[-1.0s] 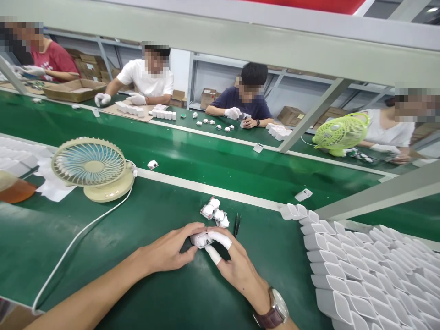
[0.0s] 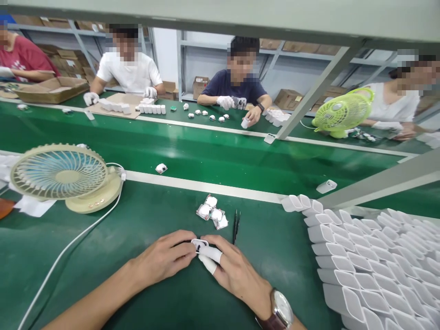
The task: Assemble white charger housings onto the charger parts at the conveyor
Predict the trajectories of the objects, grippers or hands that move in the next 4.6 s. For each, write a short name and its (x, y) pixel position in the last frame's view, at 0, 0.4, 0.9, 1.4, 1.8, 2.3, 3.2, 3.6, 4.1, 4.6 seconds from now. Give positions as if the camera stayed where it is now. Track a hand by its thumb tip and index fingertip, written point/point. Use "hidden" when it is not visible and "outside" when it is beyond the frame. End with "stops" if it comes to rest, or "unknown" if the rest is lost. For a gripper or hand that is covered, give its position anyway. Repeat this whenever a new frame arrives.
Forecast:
white charger housing: (199, 245) (196, 258) (191, 252) (187, 261) (187, 195) (260, 179) stops
white charger housing: (288, 204) (288, 204) (288, 204) (288, 204) (288, 204) (288, 204) (288, 204) (293, 203) (272, 178) (185, 233)
white-topped charger circuit module: (161, 169) (161, 169) (161, 169) (161, 169) (161, 169) (161, 169) (161, 169) (161, 169) (204, 188) (231, 200)
left hand: (192, 250)/(195, 253) (197, 267)/(200, 239) (196, 254)/(196, 228) (191, 245)/(194, 235) (176, 182)/(176, 177) (200, 170)/(199, 162) (261, 216)/(258, 201) (296, 216)/(300, 206) (272, 183)/(271, 169) (184, 234)/(189, 214)
right hand: (206, 257)/(196, 244) (204, 255)/(200, 236) (202, 258)/(194, 234) (198, 267)/(196, 236) (242, 227)/(230, 208) (249, 222)/(237, 205) (244, 225)/(234, 213) (241, 227)/(232, 215) (242, 222)/(234, 208) (235, 207)/(225, 193)

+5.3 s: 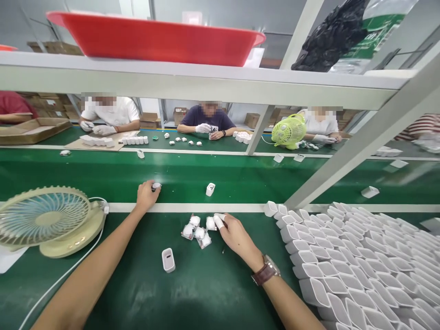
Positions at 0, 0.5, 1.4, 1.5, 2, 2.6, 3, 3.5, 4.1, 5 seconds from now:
white charger housing: (168, 260) (168, 260) (176, 269) (175, 269) (172, 268) (168, 266) (162, 266) (163, 266) (165, 268) (178, 266)
white-topped charger circuit module: (156, 186) (215, 279) (195, 271) (191, 264) (179, 258) (170, 261) (166, 265) (164, 266) (166, 268) (178, 267)
left hand: (161, 185)/(159, 180) (206, 278)/(217, 258) (178, 272)/(186, 244) (178, 271)/(186, 243) (178, 285)/(183, 246) (173, 274)/(174, 261) (173, 268)/(178, 252) (173, 268)/(180, 252) (176, 272)/(183, 254) (180, 277)/(184, 276)
right hand: (218, 217)/(215, 225) (237, 246)/(224, 229) (207, 260)/(196, 241) (204, 256)/(194, 238) (202, 259)/(195, 243) (198, 268)/(192, 248) (198, 275)/(188, 256) (196, 277)/(185, 256) (190, 278)/(182, 253) (193, 277)/(181, 268)

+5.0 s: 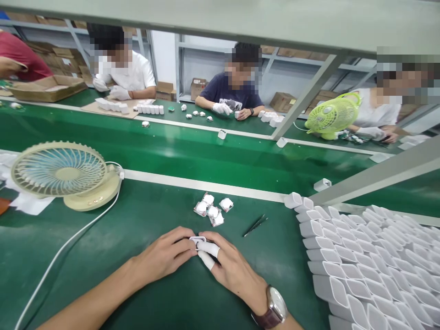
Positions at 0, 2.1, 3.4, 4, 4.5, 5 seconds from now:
white charger housing: (197, 243) (205, 251) (252, 180) stops
white charger housing: (293, 200) (293, 200) (293, 200) (278, 188) (204, 231) (198, 235)
white-topped charger circuit module: (226, 204) (226, 204) hidden hidden (234, 211) (233, 214)
left hand: (192, 249)/(197, 249) (185, 231)/(183, 221) (283, 201)/(294, 193) (289, 196)/(284, 189) (207, 241)/(214, 218) (200, 245)/(204, 228)
right hand: (205, 251)/(194, 242) (217, 234)/(215, 212) (231, 221)/(230, 213) (235, 221)/(236, 214) (239, 218)/(234, 205) (235, 222)/(234, 206)

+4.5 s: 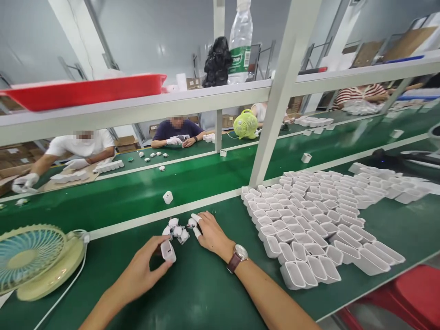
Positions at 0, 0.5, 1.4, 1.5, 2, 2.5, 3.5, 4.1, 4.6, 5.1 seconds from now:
white charger housing: (168, 251) (166, 259) (156, 252) (156, 252) (156, 254) (155, 254) (162, 254) (160, 253) (158, 253) (151, 255)
white-topped charger circuit module: (192, 223) (180, 224) (159, 242) (157, 245) (156, 250) (156, 250) hidden hidden hidden hidden
left hand: (168, 257)/(171, 235) (169, 266)/(169, 248) (160, 256)/(160, 240) (160, 257)/(159, 238) (160, 258)/(160, 238) (161, 259)/(162, 240) (165, 266)/(170, 259) unknown
right hand: (197, 226)/(190, 217) (189, 230)/(182, 217) (178, 248)/(166, 234) (178, 251)/(166, 234) (177, 258)/(164, 238) (177, 257)/(163, 237) (172, 265)/(164, 256) unknown

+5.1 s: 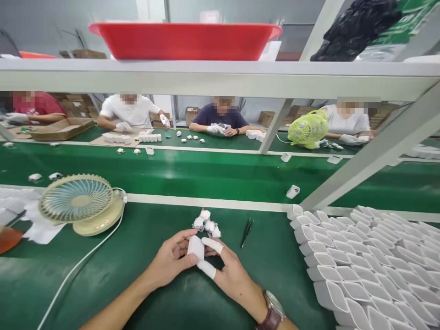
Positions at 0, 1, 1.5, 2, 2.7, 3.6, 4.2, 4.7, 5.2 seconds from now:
white charger housing: (196, 249) (213, 209) (220, 193) stops
white charger housing: outside outside outside (316, 286) (185, 238) (184, 239) (190, 245) (190, 247) (193, 249)
white-topped charger circuit module: (214, 233) (214, 233) (214, 233) (214, 233) (214, 233) (203, 244) (202, 247) (201, 248) (197, 250)
left hand: (198, 255)/(199, 235) (205, 185)/(199, 180) outside (337, 313)/(326, 315) (186, 246)/(188, 238) (185, 245)/(185, 227) (187, 252)/(192, 230) (187, 252)/(192, 231) (191, 257)/(195, 234)
right hand: (201, 260)/(200, 239) (197, 267)/(195, 252) unknown

